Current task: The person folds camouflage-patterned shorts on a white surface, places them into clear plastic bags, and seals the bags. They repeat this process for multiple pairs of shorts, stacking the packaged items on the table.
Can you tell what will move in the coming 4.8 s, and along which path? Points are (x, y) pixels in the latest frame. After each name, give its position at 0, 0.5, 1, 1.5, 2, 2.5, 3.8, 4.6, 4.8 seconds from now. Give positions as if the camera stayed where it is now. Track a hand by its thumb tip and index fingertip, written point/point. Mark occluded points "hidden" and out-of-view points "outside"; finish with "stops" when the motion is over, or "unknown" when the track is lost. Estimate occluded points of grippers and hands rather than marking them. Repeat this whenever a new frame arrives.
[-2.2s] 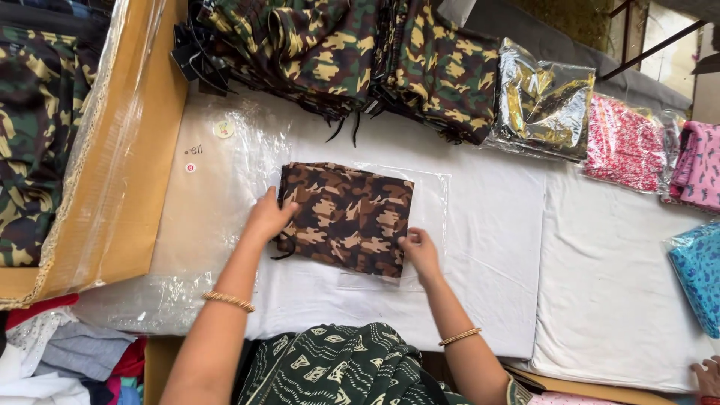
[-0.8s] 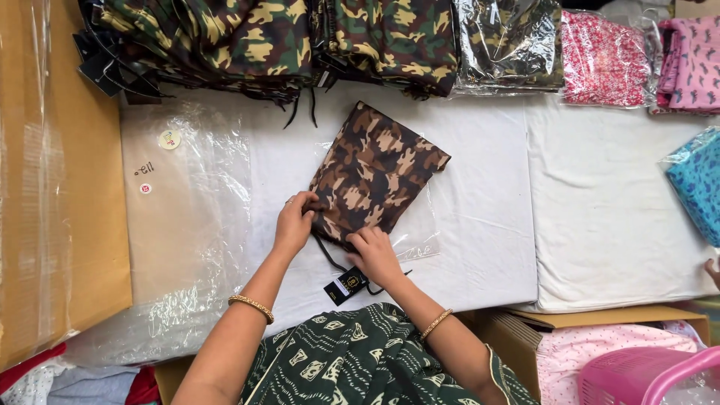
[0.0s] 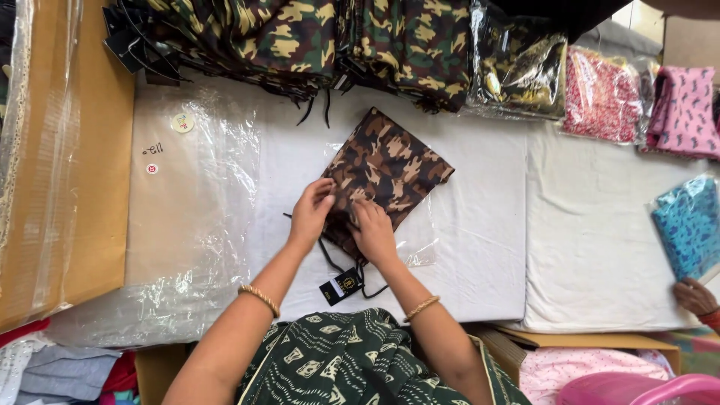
brown camouflage shorts: (382, 178) (372, 197) (386, 195) (395, 198) (378, 197) (376, 196) (356, 198) stops
left hand: (329, 202)/(324, 186) (325, 224)/(298, 196) (264, 185)/(245, 157) (266, 183)/(248, 158) (265, 188)/(249, 161) (263, 186)/(247, 160) (287, 183)/(289, 176) (294, 203)/(299, 202) (309, 192)/(309, 186)
right hand: (350, 231)/(356, 202) (352, 221)/(354, 214) (513, 196)/(516, 187) (447, 200)/(469, 200) (382, 198)/(390, 191) (415, 201)/(422, 182) (320, 198)/(327, 187) (341, 225)/(340, 202) (354, 216)/(352, 202)

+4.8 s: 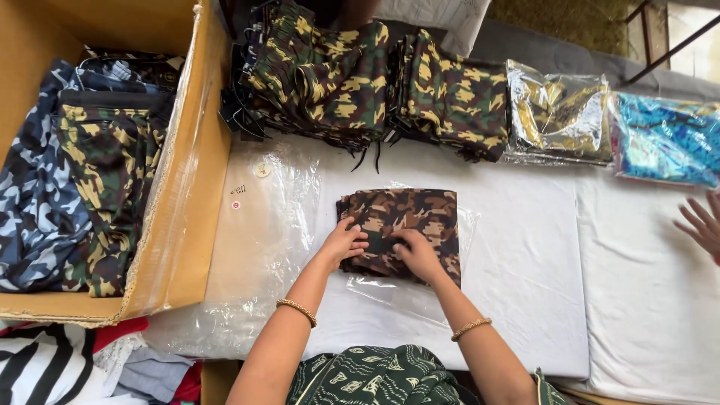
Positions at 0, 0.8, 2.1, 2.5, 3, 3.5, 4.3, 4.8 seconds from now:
brown camouflage shorts: (401, 233) (403, 231) (398, 235) (399, 234) (400, 233) (403, 232) (431, 217) (430, 221)
left hand: (356, 225)/(356, 221) (356, 228)/(356, 219) (345, 229)/(339, 230) (353, 227)/(349, 223) (352, 217)/(347, 210) (359, 213)/(353, 187) (389, 241)/(365, 233) (389, 241)/(376, 228)
right hand: (397, 247)/(394, 235) (404, 248)/(399, 230) (382, 249)/(385, 239) (380, 254)/(383, 238) (380, 255)/(382, 239) (391, 253)/(407, 233) (455, 250)/(465, 244) (441, 247)/(454, 244)

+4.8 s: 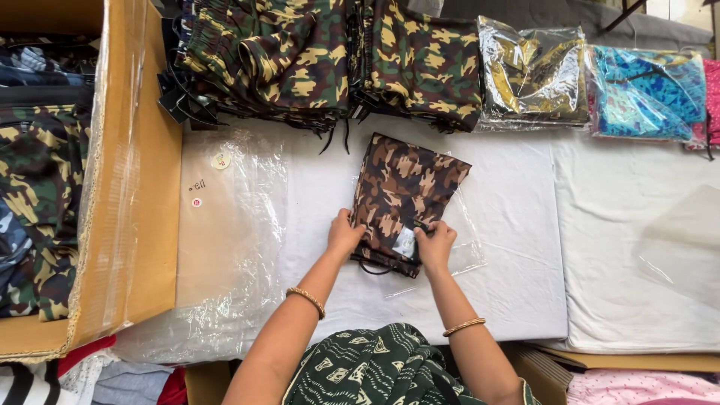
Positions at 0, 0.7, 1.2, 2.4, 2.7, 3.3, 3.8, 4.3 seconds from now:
brown camouflage shorts: (405, 202) (408, 206) (459, 256) (441, 286) (447, 286) (440, 259) (420, 285) (427, 250)
clear plastic bag: (419, 227) (419, 227) (405, 196) (380, 212) (375, 204) (388, 207) (402, 205) (403, 165)
left hand: (364, 226)/(350, 213) (406, 262)/(407, 242) (392, 246)/(399, 216) (396, 245)/(397, 240) (398, 246)/(398, 239) (389, 246)/(387, 244) (414, 239)/(412, 237) (412, 236)/(412, 235)
right hand: (417, 228)/(430, 224) (407, 211)/(412, 201) (472, 272)/(465, 256) (466, 295)/(450, 295) (472, 297)/(455, 296) (452, 285)/(439, 280) (433, 280)/(429, 279) (435, 253)/(432, 239)

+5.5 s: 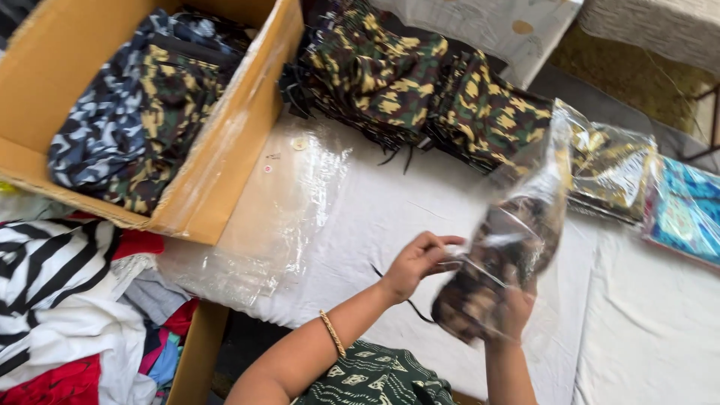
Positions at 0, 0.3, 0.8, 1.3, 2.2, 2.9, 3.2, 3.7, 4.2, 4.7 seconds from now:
brown camouflage shorts: (497, 266) (448, 278) (454, 251) (450, 247) stops
clear plastic bag: (520, 225) (455, 265) (458, 248) (454, 253) stops
left hand: (443, 254)/(445, 259) (408, 314)/(400, 285) (412, 287)/(419, 284) (399, 295)/(407, 283) (417, 304)/(404, 281) (409, 301)/(404, 283) (408, 301)/(403, 284) (413, 299)/(406, 280) (405, 300)/(399, 280) (404, 300)/(402, 279)
right hand: (504, 268)/(494, 254) (441, 281)/(448, 273) (445, 257)/(451, 250) (461, 259)/(461, 242) (465, 227)/(492, 223) (466, 219)/(484, 214) (466, 219)/(489, 212) (460, 227)/(479, 215) (405, 266)/(405, 245) (426, 207)/(419, 198)

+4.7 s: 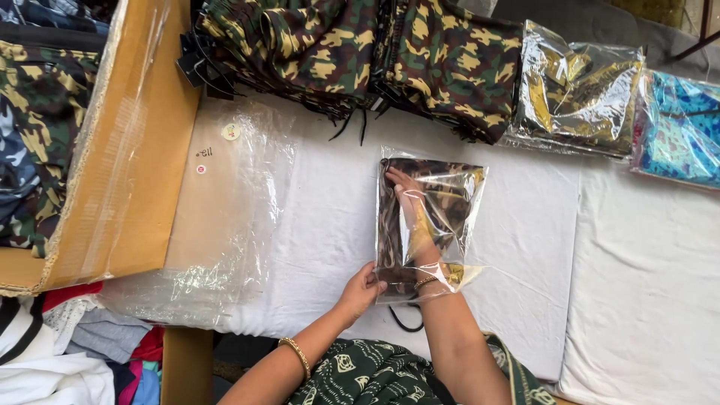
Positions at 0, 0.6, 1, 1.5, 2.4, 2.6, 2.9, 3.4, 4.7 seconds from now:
brown camouflage shorts: (425, 225) (426, 214) (429, 214) (426, 212) (426, 202) (424, 205) (423, 204) (425, 201) (423, 213)
clear plastic bag: (429, 225) (428, 216) (430, 217) (427, 219) (427, 207) (425, 209) (422, 210) (426, 207) (420, 218)
left hand: (385, 283)/(382, 260) (382, 273)/(378, 254) (376, 272)/(378, 253) (382, 274)/(382, 258) (359, 248)/(359, 242) (386, 243)/(372, 231) (377, 244)/(369, 235) (400, 230)/(392, 204) (416, 251)/(401, 221)
right hand: (395, 183)/(388, 172) (392, 193)/(393, 170) (377, 267)/(377, 238) (411, 274)/(406, 252) (420, 287)/(440, 256) (423, 283)/(429, 258) (419, 273)/(426, 251) (422, 274)/(427, 248) (414, 275)/(424, 249)

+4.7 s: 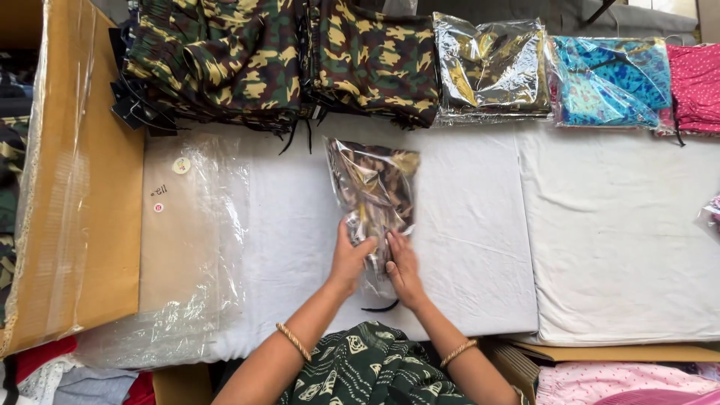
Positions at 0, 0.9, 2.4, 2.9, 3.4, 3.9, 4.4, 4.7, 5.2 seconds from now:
brown camouflage shorts: (377, 202) (407, 182) (393, 183) (396, 181) (395, 181) (392, 180) (396, 182) stops
clear plastic bag: (376, 208) (407, 185) (393, 187) stops
left hand: (376, 240)/(358, 215) (355, 232)/(355, 201) (379, 229)/(390, 216) (391, 221)/(391, 211) (383, 247)/(400, 227) (378, 240)/(387, 227) (367, 255)/(375, 248) (361, 259)/(381, 247) (356, 253)/(362, 251)
right hand: (384, 264)/(388, 237) (430, 237)/(450, 225) (398, 261)/(401, 255) (392, 248)/(395, 235) (400, 239)/(406, 225) (390, 241)/(395, 237) (442, 276)/(436, 257) (442, 248)/(437, 228) (443, 257)/(443, 255)

